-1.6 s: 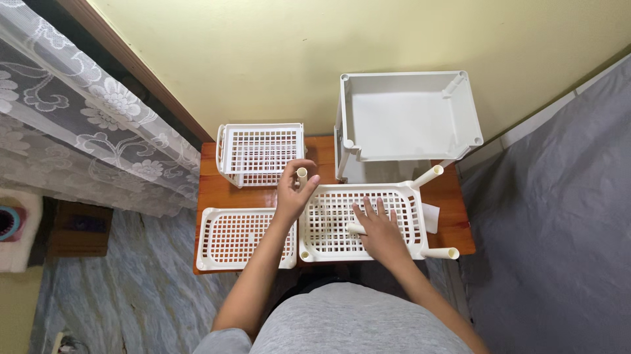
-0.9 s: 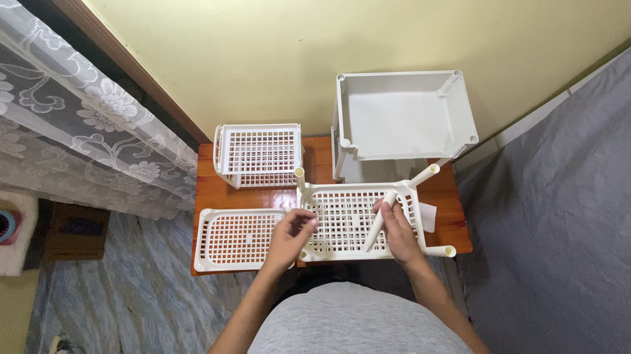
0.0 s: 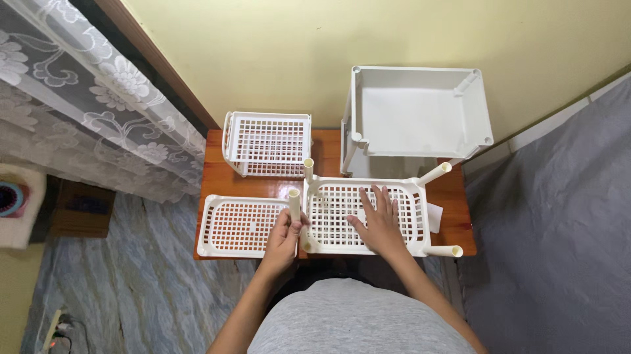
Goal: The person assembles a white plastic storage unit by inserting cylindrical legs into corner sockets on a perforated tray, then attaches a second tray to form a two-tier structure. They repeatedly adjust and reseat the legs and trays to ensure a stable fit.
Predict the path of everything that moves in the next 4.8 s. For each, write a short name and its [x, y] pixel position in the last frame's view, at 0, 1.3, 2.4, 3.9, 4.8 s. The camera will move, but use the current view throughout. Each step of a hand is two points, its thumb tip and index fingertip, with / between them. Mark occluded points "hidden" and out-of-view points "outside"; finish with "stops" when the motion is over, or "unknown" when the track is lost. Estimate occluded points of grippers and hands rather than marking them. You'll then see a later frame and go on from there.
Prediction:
white cylindrical plastic leg: [298, 215] [303, 243] stops
left hand: [299, 221]/[304, 221] [301, 250]/[310, 240] [327, 238]/[311, 254] [320, 230]/[311, 249] [319, 238]/[311, 252]

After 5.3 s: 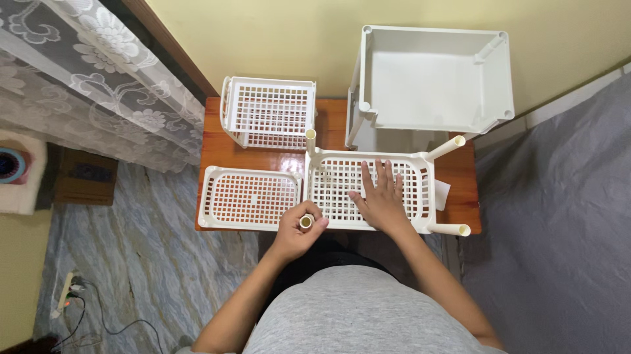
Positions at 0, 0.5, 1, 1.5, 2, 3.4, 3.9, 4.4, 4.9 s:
left hand: [324, 221]/[317, 224] [319, 224]/[311, 228] [297, 230]/[313, 222] [305, 211]/[313, 228] [300, 215]/[316, 222] [316, 211]/[314, 230] [307, 212]/[317, 227] [312, 210]/[317, 231] [305, 232]/[314, 227]

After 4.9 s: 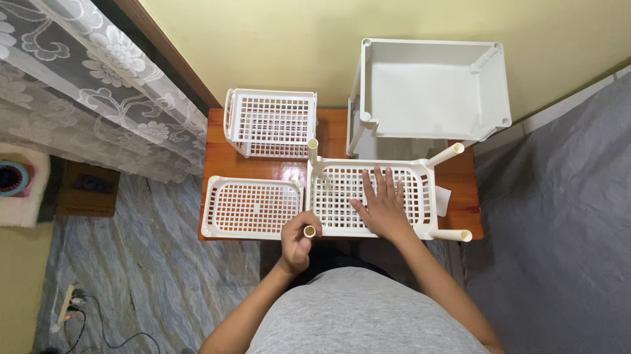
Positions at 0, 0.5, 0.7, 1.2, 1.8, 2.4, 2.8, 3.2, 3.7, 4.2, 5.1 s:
left hand: [306, 240]/[314, 235] [308, 228]/[315, 239] [309, 225]/[312, 241] [295, 222]/[319, 231] [327, 138]/[321, 154] [331, 142]/[317, 159] stops
right hand: [353, 201]/[366, 171] [353, 202]/[367, 172] [353, 202]/[366, 172] [352, 201]/[366, 171] [353, 204]/[366, 173] [353, 204]/[366, 174] [358, 204]/[368, 175] [421, 235]/[452, 229] [458, 222]/[459, 228] [449, 223]/[452, 247] [444, 222]/[450, 244]

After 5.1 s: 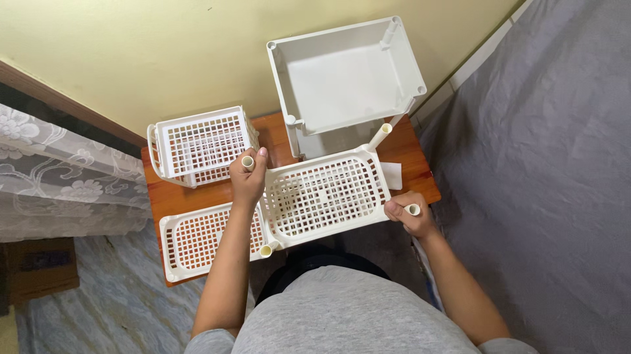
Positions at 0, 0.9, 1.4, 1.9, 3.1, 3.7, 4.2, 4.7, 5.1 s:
left hand: [263, 152]/[256, 173] [260, 152]/[254, 174] [260, 154]/[254, 176] [260, 155]/[257, 175] [262, 153]/[256, 173] [264, 152]/[256, 173] [264, 154]/[257, 173] [249, 227]/[234, 197] [271, 261]/[270, 245]
right hand: [390, 203]/[403, 221] [365, 129]/[377, 145] [364, 129]/[365, 124] [339, 144]/[343, 97] [399, 164]/[394, 141] [408, 228]/[400, 205] [394, 230]/[398, 205] stops

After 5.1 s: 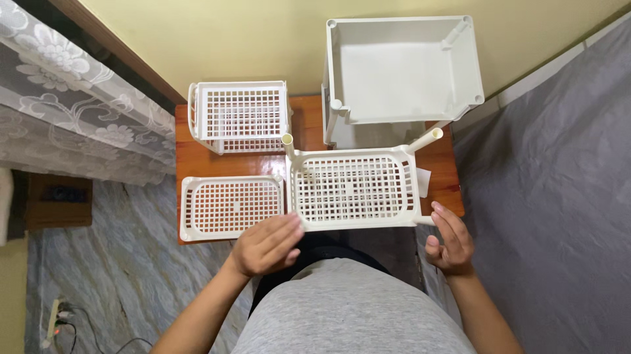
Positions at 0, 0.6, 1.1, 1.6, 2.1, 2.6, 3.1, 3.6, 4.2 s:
left hand: [298, 241]/[300, 226] [294, 242]/[300, 229] [283, 158]/[286, 139] [287, 149]/[290, 134] [228, 170]/[217, 151] [187, 207]/[173, 200] [193, 217]/[176, 217] [191, 214]/[182, 220] [180, 217]/[177, 223]
right hand: [431, 234]/[435, 213] [430, 236]/[432, 216] [427, 235]/[429, 214] [425, 233]/[429, 214] [431, 218]/[424, 210] [340, 217]/[337, 200] [297, 207]/[293, 195] [316, 205]/[314, 196] [336, 207]/[333, 199]

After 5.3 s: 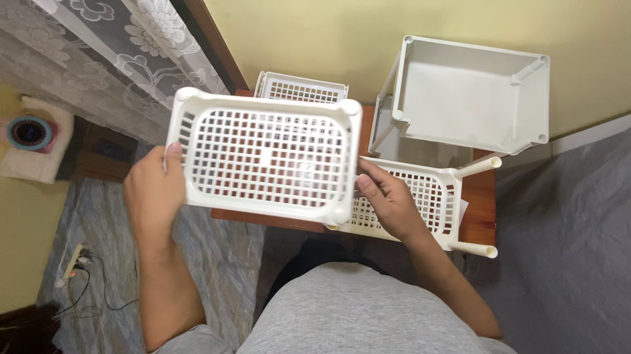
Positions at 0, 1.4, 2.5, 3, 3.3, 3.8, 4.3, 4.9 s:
white perforated tray with capped corners: [265, 157] [424, 175] [426, 186] [424, 186] [421, 186] [420, 187] [422, 189] [428, 190]
left hand: [174, 145]/[177, 159] [333, 184]/[341, 162] [340, 202]/[347, 174] [339, 201]/[345, 171] [339, 201]/[345, 170] [336, 196]/[342, 169] [318, 170]/[315, 163] [336, 185]/[335, 179]
right hand: [364, 181]/[353, 163] [506, 202]/[491, 196] [509, 212]/[495, 205] [507, 213]/[493, 206] [505, 212]/[489, 205] [503, 214]/[485, 208] [508, 216]/[514, 198] [435, 252]/[435, 226]

